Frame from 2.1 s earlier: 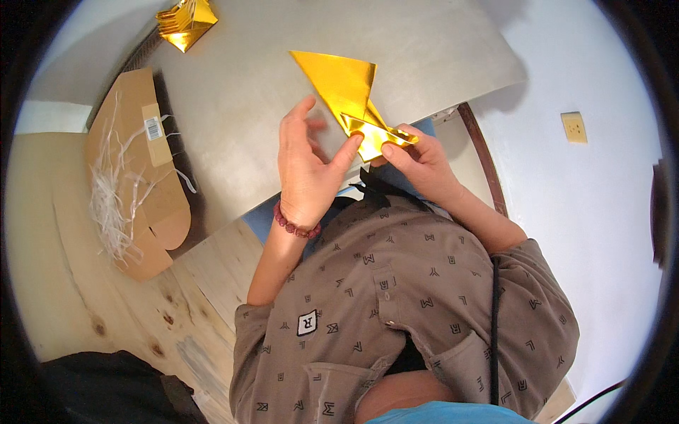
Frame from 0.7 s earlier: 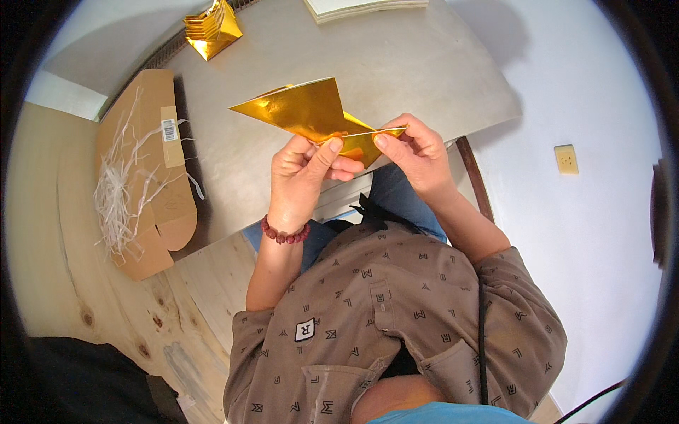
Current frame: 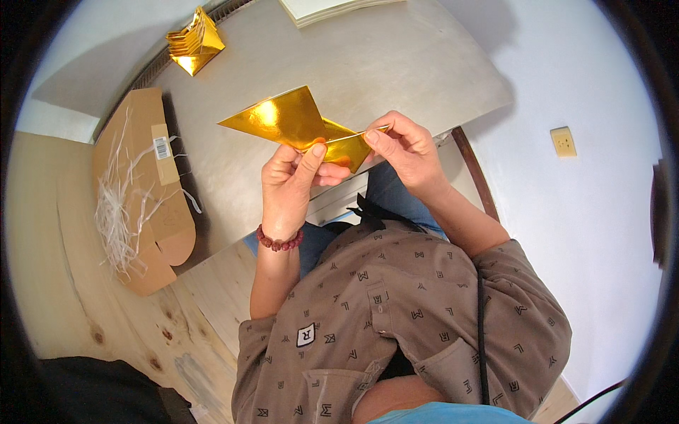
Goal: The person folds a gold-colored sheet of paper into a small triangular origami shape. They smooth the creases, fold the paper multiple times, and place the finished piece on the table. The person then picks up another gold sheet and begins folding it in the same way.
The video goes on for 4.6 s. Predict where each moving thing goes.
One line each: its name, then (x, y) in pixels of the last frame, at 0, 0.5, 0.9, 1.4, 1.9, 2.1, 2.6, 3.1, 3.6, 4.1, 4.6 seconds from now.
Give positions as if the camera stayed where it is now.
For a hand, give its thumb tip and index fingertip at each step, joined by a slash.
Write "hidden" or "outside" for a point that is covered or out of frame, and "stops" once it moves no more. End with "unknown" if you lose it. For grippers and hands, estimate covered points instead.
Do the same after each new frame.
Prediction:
folded gold foil paper sheet: (308, 127) (309, 125) (311, 126) (311, 125) (314, 126) (313, 124) (307, 130) (312, 123) (312, 119) (242, 108) (300, 113)
left hand: (316, 144)/(322, 148) (317, 143)/(325, 144) (319, 142)/(325, 145) (319, 143)/(325, 144) (321, 143)/(328, 143) (320, 143)/(327, 146) (319, 147)/(324, 151) (319, 137)/(325, 145) (318, 131)/(323, 134) (266, 114)/(272, 119) (315, 134)/(308, 145)
right hand: (369, 136)/(362, 137) (372, 133)/(363, 136) (374, 135)/(364, 137) (371, 141)/(362, 137) (368, 141)/(363, 138) (368, 141)/(363, 139) (380, 126)/(364, 136) (370, 136)/(358, 139) (361, 150)/(353, 146) (363, 159)/(365, 165) (344, 144)/(336, 121)

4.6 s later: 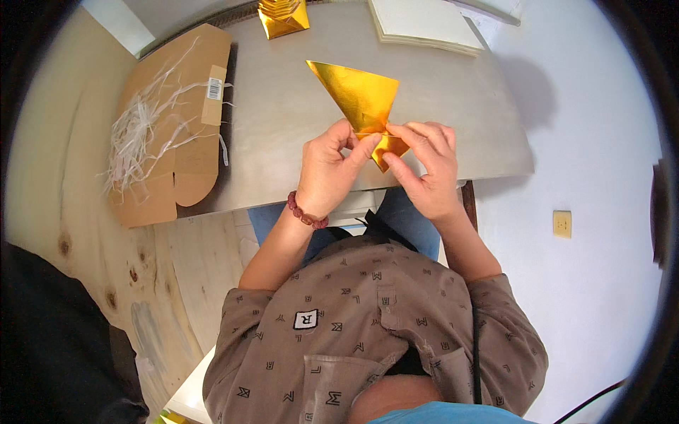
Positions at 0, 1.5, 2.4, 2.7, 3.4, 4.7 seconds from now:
folded gold foil paper sheet: (367, 114) (402, 170) (386, 175) (385, 176) (388, 182) (378, 183)
left hand: (372, 138)/(360, 145) (360, 178)/(374, 163) (372, 171)/(371, 160) (373, 168)/(372, 162) (379, 169)/(374, 166) (368, 163)/(347, 180)
right hand: (393, 156)/(396, 134) (454, 150)/(459, 132) (401, 167)/(396, 156) (401, 169)/(400, 158) (395, 170)/(394, 163) (383, 168)/(390, 167)

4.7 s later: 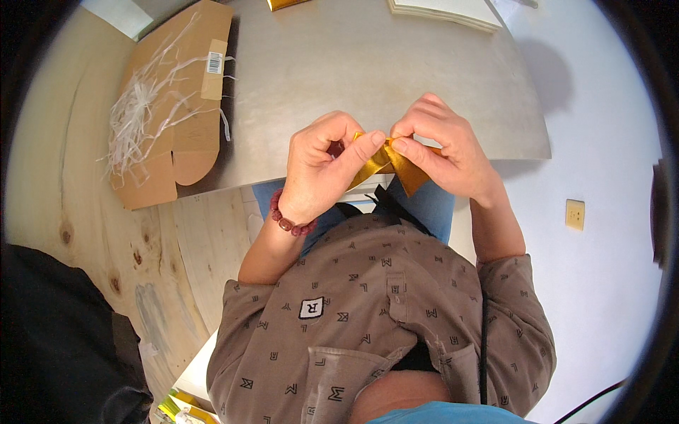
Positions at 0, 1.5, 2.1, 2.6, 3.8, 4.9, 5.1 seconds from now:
folded gold foil paper sheet: (389, 159) (395, 136) (365, 82) (348, 45) (345, 66) (346, 42) (350, 33)
left hand: (379, 137)/(356, 155) (343, 140)/(341, 124) (311, 69)/(301, 64) (330, 47)/(347, 67) (347, 42)/(349, 41) (330, 49)/(332, 49) (335, 60)/(328, 41)
right hand: (395, 143)/(403, 142) (406, 124)/(409, 124) (398, 89)/(405, 87) (397, 44)/(393, 26) (349, 62)/(354, 72) (378, 58)/(359, 46) (378, 52)/(364, 38)

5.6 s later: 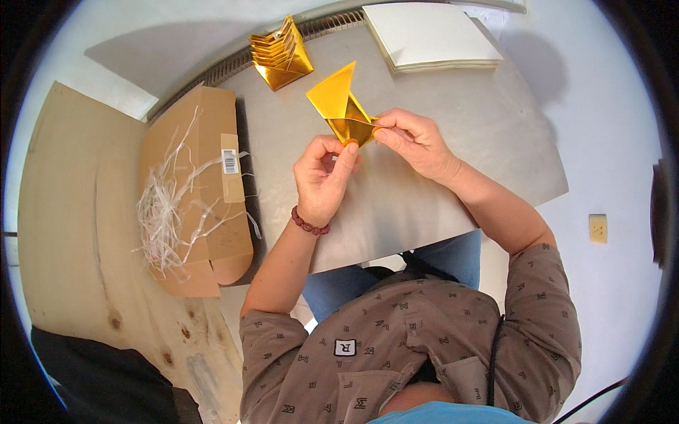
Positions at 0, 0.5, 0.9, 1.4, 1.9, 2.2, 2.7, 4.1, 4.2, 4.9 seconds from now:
folded gold foil paper sheet: (345, 109) (343, 124) stops
left hand: (354, 150)/(350, 151) (348, 142)/(345, 136) (337, 136)/(351, 133) (336, 134)/(355, 138) (335, 134)/(358, 142) (334, 133)/(358, 143) (334, 136)/(355, 143) (333, 130)/(346, 135) stops
right hand: (377, 134)/(372, 131) (377, 131)/(370, 127) (372, 129)/(363, 128) (372, 129)/(365, 129) (371, 128)/(366, 129) (372, 125)/(367, 128) (377, 120)/(368, 127) (375, 127)/(378, 134) (376, 126)/(377, 132) (370, 138)/(366, 138)

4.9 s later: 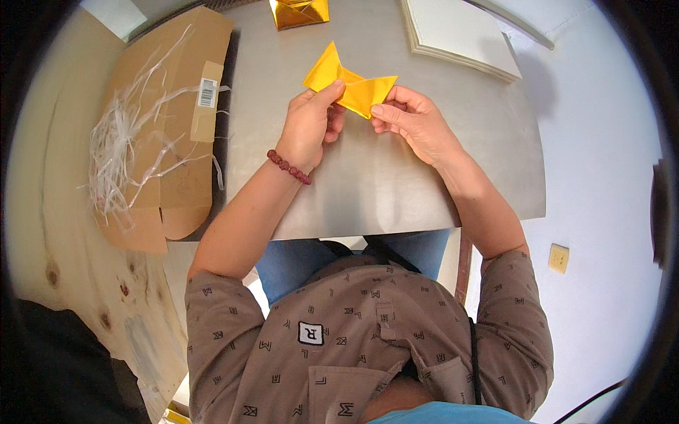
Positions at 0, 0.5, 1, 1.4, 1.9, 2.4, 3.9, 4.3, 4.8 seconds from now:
left hand: (340, 82)/(344, 93) (345, 80)/(347, 96) (342, 80)/(353, 87) (358, 91)/(368, 95) (345, 79)/(358, 86) (338, 78)/(353, 91) (375, 113)/(376, 103) (374, 112)/(373, 106) (372, 114)/(371, 111)
right hand: (376, 106)/(369, 105) (373, 108)/(364, 103) (380, 102)/(380, 92) (373, 111)/(375, 90) (384, 101)/(394, 105) (380, 108)/(385, 99) (378, 102)/(375, 97) (381, 97)/(378, 93) (382, 92)/(382, 99)

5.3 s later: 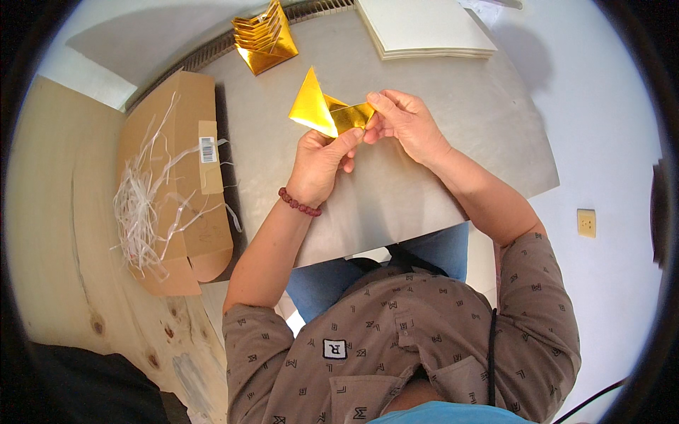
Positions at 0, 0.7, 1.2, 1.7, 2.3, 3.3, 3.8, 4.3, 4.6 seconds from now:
folded gold foil paper sheet: (330, 112) (332, 113) (371, 144) (338, 107) (332, 116) (334, 109) stops
left hand: (357, 131)/(355, 128) (361, 134)/(360, 133) (342, 170)/(381, 164) (336, 113)/(351, 116) (367, 129)/(367, 121) (363, 129)/(368, 131) stops
right hand: (368, 97)/(365, 113) (372, 93)/(376, 114) (379, 121)/(354, 98) (368, 111)/(357, 109) (362, 117)/(367, 123) (362, 117)/(362, 120) (361, 116)/(366, 122) (362, 110)/(367, 123) (364, 106)/(367, 120)

